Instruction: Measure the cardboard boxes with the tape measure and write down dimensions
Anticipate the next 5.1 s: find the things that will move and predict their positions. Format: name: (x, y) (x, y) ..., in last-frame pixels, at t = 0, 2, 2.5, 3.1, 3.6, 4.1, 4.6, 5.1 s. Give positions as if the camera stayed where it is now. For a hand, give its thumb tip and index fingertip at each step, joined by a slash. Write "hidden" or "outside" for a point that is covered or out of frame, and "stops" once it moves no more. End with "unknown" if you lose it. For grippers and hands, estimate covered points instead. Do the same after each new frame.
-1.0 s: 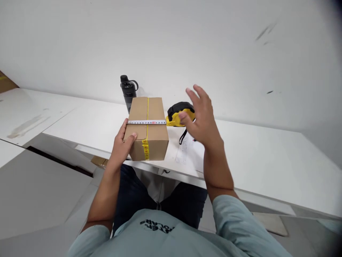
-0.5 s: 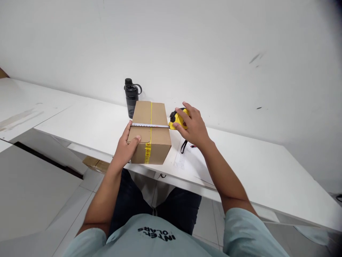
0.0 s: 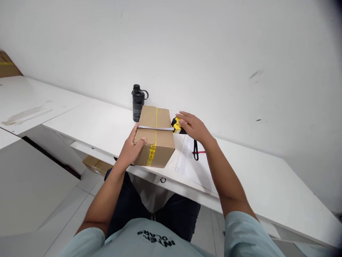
yellow and black tape measure: (180, 125) (177, 144) stops

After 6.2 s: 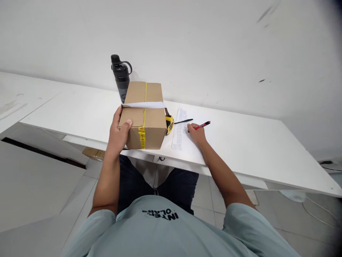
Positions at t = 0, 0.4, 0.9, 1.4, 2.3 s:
cardboard box with yellow tape: (144, 115) (144, 115) (145, 115) (145, 116) (148, 123)
yellow and black tape measure: (169, 123) (169, 123) (169, 123) (169, 123) (188, 102)
right hand: (188, 124)/(191, 132) (189, 125)/(192, 132) (195, 122)/(195, 125) (196, 121)/(197, 113) (187, 105)/(188, 97)

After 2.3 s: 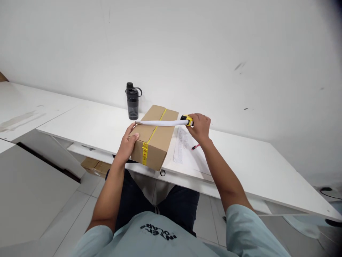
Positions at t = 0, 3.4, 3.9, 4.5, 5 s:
yellow and black tape measure: (189, 121) (204, 178) (181, 168) (211, 124) (241, 116)
left hand: (137, 133)/(135, 123) (222, 224)/(200, 153) (190, 205)/(171, 148) (154, 150)/(120, 112) (140, 113)/(136, 117)
right hand: (187, 123)/(188, 116) (201, 195)/(216, 190) (172, 186)/(181, 167) (187, 137)/(194, 113) (221, 118)/(236, 106)

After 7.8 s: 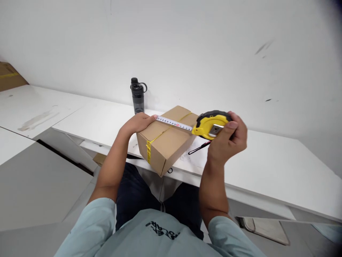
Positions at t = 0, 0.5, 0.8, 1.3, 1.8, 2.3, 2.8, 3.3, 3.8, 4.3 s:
cardboard box with yellow tape: (167, 139) (168, 141) (168, 140) (158, 137) (161, 135) (166, 134) (169, 132) (170, 131) (170, 133) (150, 124)
yellow and black tape measure: (213, 126) (261, 137) (248, 139) (203, 117) (191, 117) (193, 121) (229, 123) (223, 122) (250, 132) (247, 150)
left hand: (159, 117)/(152, 129) (169, 170)/(159, 139) (154, 157)/(147, 146) (121, 139)/(120, 125) (153, 139)/(149, 127) (162, 138)/(160, 128) (162, 136)/(159, 127) (162, 136)/(159, 127) (159, 141)/(157, 127) (125, 141)/(118, 128)
right hand: (232, 124)/(228, 115) (310, 143)/(296, 130) (298, 144)/(282, 129) (231, 114)/(223, 101) (208, 109)/(207, 99) (209, 109)/(202, 106) (253, 115)/(241, 112) (247, 117)/(235, 112) (281, 130)/(267, 125) (279, 152)/(268, 149)

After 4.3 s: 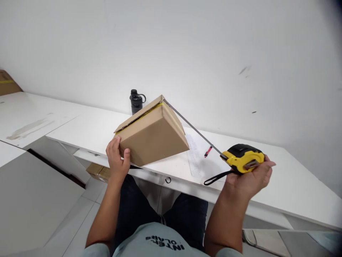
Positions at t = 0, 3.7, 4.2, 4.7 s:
cardboard box with yellow tape: (152, 133) (142, 146) (153, 156) (147, 146)
left hand: (127, 150)/(120, 137) (120, 150)/(120, 146) (108, 142)/(131, 148) (110, 142)/(129, 145)

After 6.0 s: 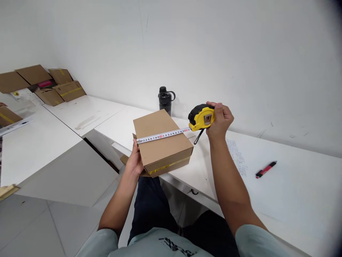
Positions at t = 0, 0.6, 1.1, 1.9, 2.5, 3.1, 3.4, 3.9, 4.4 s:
cardboard box with yellow tape: (162, 143) (164, 143) (168, 145) (176, 141) (162, 130) stops
yellow and black tape measure: (202, 117) (201, 116) (196, 118) (214, 112) (202, 111) (170, 119) (170, 119) (173, 116) (176, 117)
red and black pen: (266, 169) (266, 169) (266, 169) (266, 169) (266, 169) (266, 169) (266, 169) (267, 164) (284, 151)
left hand: (136, 138)/(149, 139) (138, 138)/(151, 139) (145, 137)/(154, 140) (166, 163)/(167, 154) (146, 152)/(139, 143) (181, 132)/(171, 116) (182, 130)/(174, 114) (183, 123)/(174, 112) (184, 124)/(173, 113)
right hand: (220, 102)/(210, 105) (219, 101)/(209, 107) (212, 102)/(203, 107) (243, 95)/(226, 102) (222, 98)/(213, 108) unknown

